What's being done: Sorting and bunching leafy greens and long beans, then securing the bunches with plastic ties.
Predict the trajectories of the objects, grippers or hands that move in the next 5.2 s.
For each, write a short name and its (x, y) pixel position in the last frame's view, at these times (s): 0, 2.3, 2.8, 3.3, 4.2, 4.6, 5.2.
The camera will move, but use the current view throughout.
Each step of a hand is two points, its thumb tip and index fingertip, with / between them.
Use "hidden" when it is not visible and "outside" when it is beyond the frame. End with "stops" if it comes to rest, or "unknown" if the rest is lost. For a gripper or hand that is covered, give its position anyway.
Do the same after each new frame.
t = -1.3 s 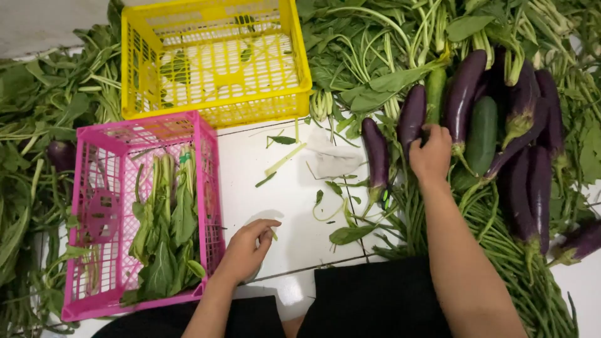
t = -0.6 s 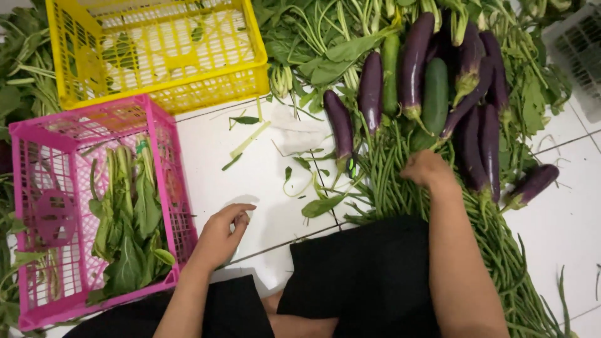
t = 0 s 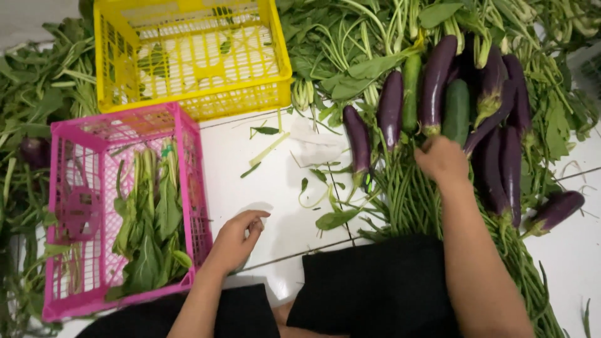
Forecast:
large leafy green with pale stalks: hidden hidden (413, 64) (320, 215) (227, 236) (225, 241) (231, 247)
left hand: (257, 227)/(268, 217) (256, 227)/(266, 216) (256, 229)/(267, 218) (251, 222)/(263, 213) (199, 209)/(221, 179) (165, 207)/(190, 180) (179, 209)/(199, 197)

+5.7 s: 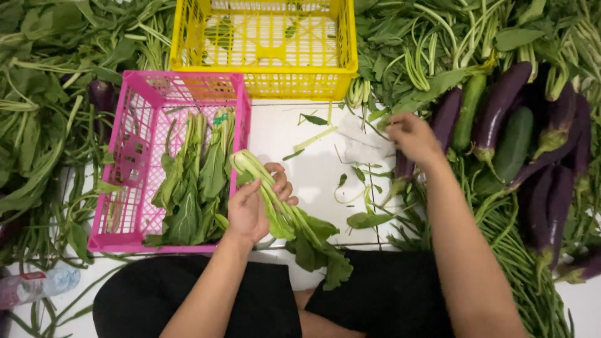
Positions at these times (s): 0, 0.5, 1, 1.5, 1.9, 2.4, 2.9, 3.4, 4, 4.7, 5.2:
large leafy green with pale stalks: (289, 218) (290, 212) (286, 213) (283, 223) (287, 226) (286, 231) (290, 238) (291, 223) (284, 218) stops
small leafy green stalk: hidden hidden (427, 78) (522, 21) (485, 196) (397, 215) (371, 212) (298, 220) (292, 205) (296, 205) (295, 211)
left hand: (258, 179)/(278, 167) (258, 177)/(278, 163) (258, 179)/(278, 164) (259, 187)/(277, 169) (261, 191)/(284, 172) (262, 191)/(283, 174) (280, 211)/(301, 181) (285, 197)/(291, 179) (272, 183)/(280, 162) (280, 183)/(291, 168) (275, 185)/(280, 172)
right hand: (389, 132)/(390, 121) (411, 109)/(412, 95) (433, 80)/(432, 79) outside (580, 118)/(534, 119) (416, 193)/(413, 172) (369, 196)/(376, 178) (295, 193)/(291, 190) (295, 219)/(297, 212) (296, 215)/(303, 212) (300, 212)/(304, 205)

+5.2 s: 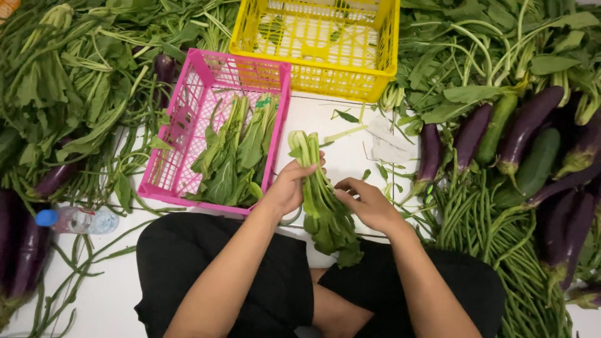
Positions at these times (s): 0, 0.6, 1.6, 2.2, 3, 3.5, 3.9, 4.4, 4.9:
large leafy green with pale stalks: (319, 199) (327, 200) (323, 201) (309, 208) (311, 205) (316, 206) (318, 203) (366, 207) (349, 218)
small leafy green stalk: (329, 192) (335, 188) (365, 171) (373, 180) (359, 196) (364, 184) stops
left hand: (313, 165)/(319, 155) (327, 171)/(335, 156) (316, 160)/(322, 158) (302, 149)/(313, 153) (305, 154)/(315, 155) (308, 157)/(318, 156) (311, 161)/(318, 153) (305, 159)/(315, 147) (310, 161)/(319, 151)
right hand: (335, 191)/(338, 188) (330, 190)/(331, 176) (363, 170)/(358, 168) (376, 177)/(368, 162) (353, 178)/(365, 170) (324, 193)/(325, 190) (317, 201)/(318, 187) (355, 176)/(361, 165) (346, 196)/(351, 179)

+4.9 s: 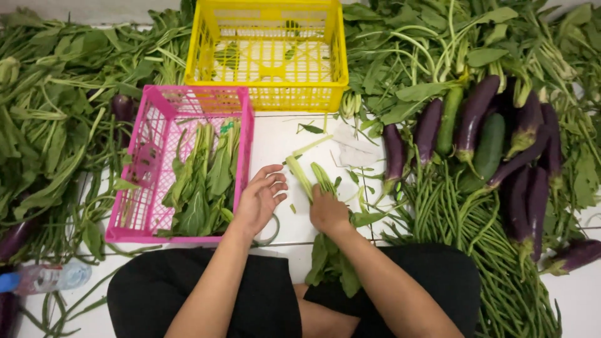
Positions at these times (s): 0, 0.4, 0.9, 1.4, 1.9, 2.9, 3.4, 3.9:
roll of green tape: (266, 230) (266, 230) (266, 230) (266, 230) (266, 230) (299, 202) (307, 205) (312, 221)
left hand: (271, 177)/(280, 166) (273, 179)/(283, 167) (274, 180)/(284, 168) (282, 185)/(289, 177) (287, 192)/(291, 186) (294, 196)/(295, 212) (291, 201)/(305, 206) (303, 228)/(310, 218)
right hand: (316, 204)/(319, 187) (317, 202)/(310, 174) (315, 212)/(317, 191) (317, 210)/(317, 192) (313, 209)/(316, 191) (320, 193)/(317, 182) (328, 212)/(320, 193) (326, 214)/(317, 205)

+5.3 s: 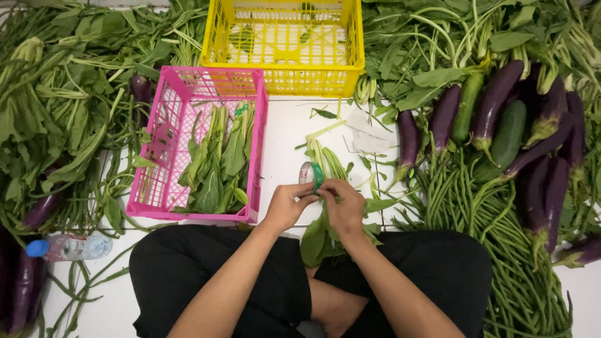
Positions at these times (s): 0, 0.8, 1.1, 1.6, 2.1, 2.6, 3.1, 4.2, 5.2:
roll of green tape: (312, 177) (312, 180) (312, 181) (311, 182) (313, 182) (312, 182) (315, 183) (315, 186) (308, 195)
left hand: (316, 199)/(319, 185) (314, 201)/(319, 187) (314, 202)/(318, 188) (313, 202)/(318, 187) (314, 202)/(316, 190) (313, 201)/(315, 189) (314, 202)/(318, 191) (313, 200)/(315, 190) (314, 201)/(307, 201)

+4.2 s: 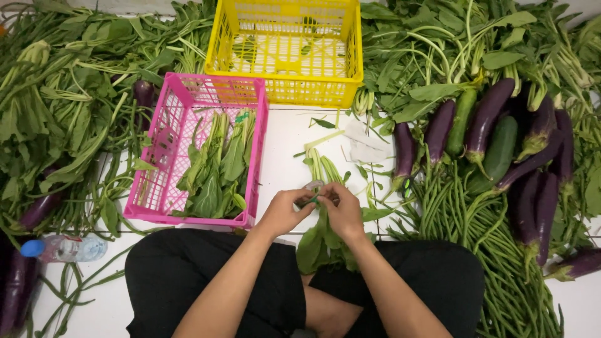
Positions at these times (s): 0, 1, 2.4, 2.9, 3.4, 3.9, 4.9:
roll of green tape: (314, 192) (307, 202) (308, 211) stops
left hand: (312, 206)/(314, 197) (313, 208)/(306, 207) (318, 214)/(318, 195) stops
right hand: (318, 198)/(320, 196) (319, 198)/(322, 198) (328, 196)/(331, 193) (325, 197)/(329, 194) (329, 195)/(330, 193) (330, 195)/(329, 195) (341, 184)/(342, 175)

